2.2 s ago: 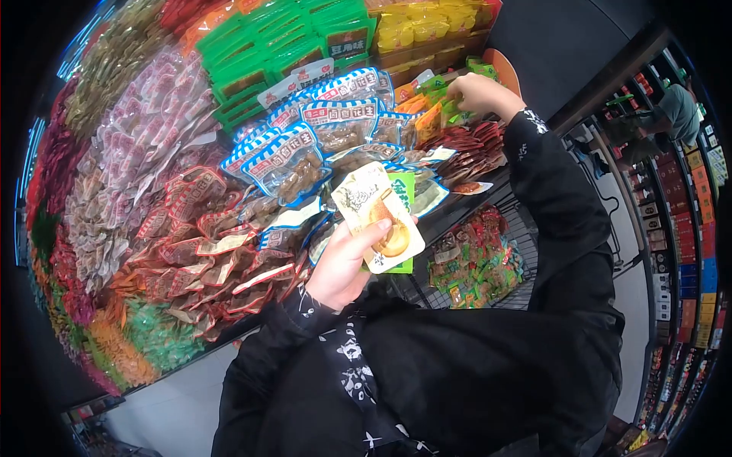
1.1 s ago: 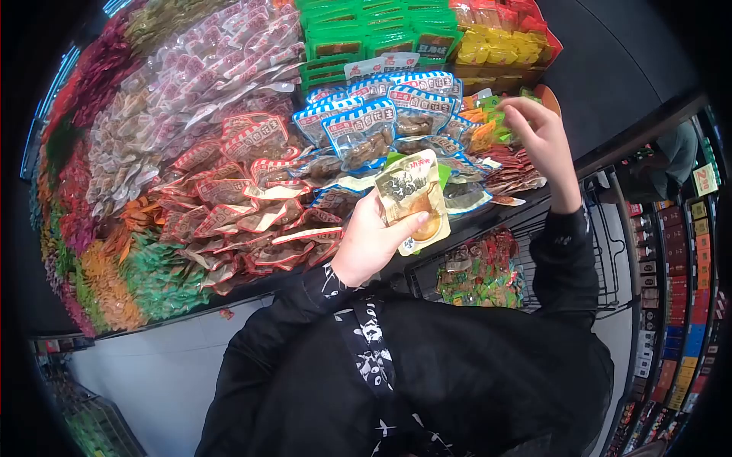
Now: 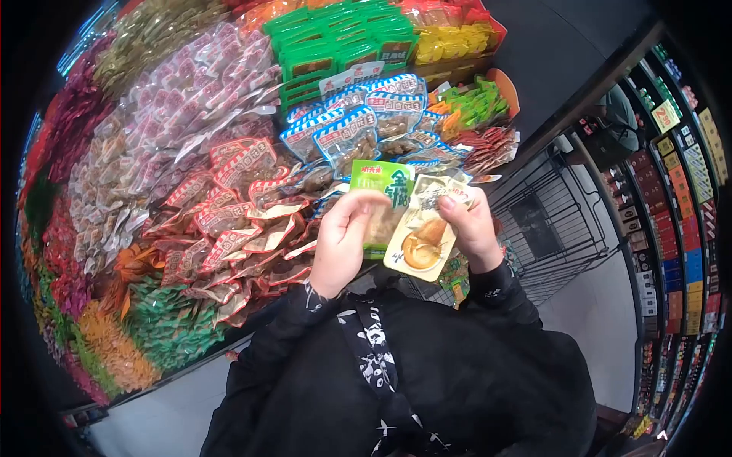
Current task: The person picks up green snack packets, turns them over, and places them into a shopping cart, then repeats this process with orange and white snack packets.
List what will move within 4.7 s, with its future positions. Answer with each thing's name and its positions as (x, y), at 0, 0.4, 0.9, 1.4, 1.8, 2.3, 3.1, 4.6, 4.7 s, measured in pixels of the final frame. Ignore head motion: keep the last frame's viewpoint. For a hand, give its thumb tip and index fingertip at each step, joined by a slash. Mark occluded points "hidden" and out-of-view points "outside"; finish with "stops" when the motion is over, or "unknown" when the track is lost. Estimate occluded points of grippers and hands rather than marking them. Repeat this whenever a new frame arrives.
green snack packet: (381, 206) (414, 171) (482, 176) (477, 74) (466, 85) hidden hidden hidden hidden
gold snack packet: (428, 227) (421, 215) (465, 219) (426, 200) (422, 200) (419, 199) (372, 235) (218, 202) (204, 170)
left hand: (367, 208)/(380, 188) (409, 202)/(413, 187) (454, 221)/(453, 205) (419, 196)/(415, 185) (413, 197)/(410, 186) (409, 195)/(406, 184) (355, 231)/(373, 230) (236, 210)/(252, 187) (229, 183)/(245, 172)
right hand: (442, 200)/(422, 189) (455, 164)/(438, 157) (502, 170)/(488, 158) (490, 68)/(477, 58) (480, 79)/(464, 73) (475, 84)/(466, 82) (366, 229)/(344, 218) (186, 185)/(198, 177) (173, 151)/(190, 150)

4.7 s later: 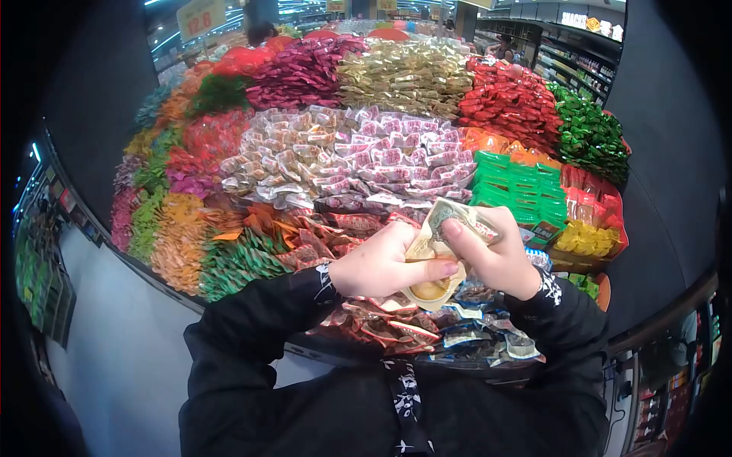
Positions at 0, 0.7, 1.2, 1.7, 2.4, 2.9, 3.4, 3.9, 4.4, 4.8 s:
gold snack packet: (443, 254) (409, 84) (421, 24) (418, 46) hidden hidden hidden hidden hidden hidden
wire shopping cart with snacks: (615, 411) (615, 411) (615, 411) (615, 411) (615, 411) (615, 411) (615, 411) outside outside outside
left hand: (452, 272)/(453, 269) (411, 103)/(412, 90) (410, 73)/(400, 51) (409, 71)/(399, 52) (403, 65)/(399, 47) (416, 69)/(427, 49) (548, 361)/(595, 361) (457, 419)/(470, 419) (434, 406)/(446, 407) (416, 411)/(424, 413)
right hand: (443, 235)/(442, 238) (428, 75)/(426, 67) (432, 14)/(425, 5) (423, 38)/(414, 33) (406, 53)/(400, 40) (580, 379)/(587, 347) outside outside outside outside

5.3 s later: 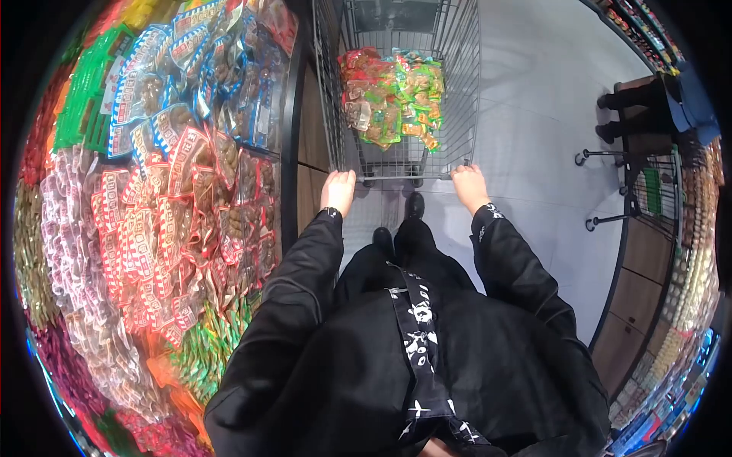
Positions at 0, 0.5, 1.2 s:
wire shopping cart with snacks: (396, 86) (403, 120) (397, 142)
left hand: (348, 184)/(351, 173) (359, 225)/(357, 227) (355, 251)/(356, 248)
right hand: (457, 180)/(456, 179) (459, 225)/(460, 226) (450, 239)/(452, 241)

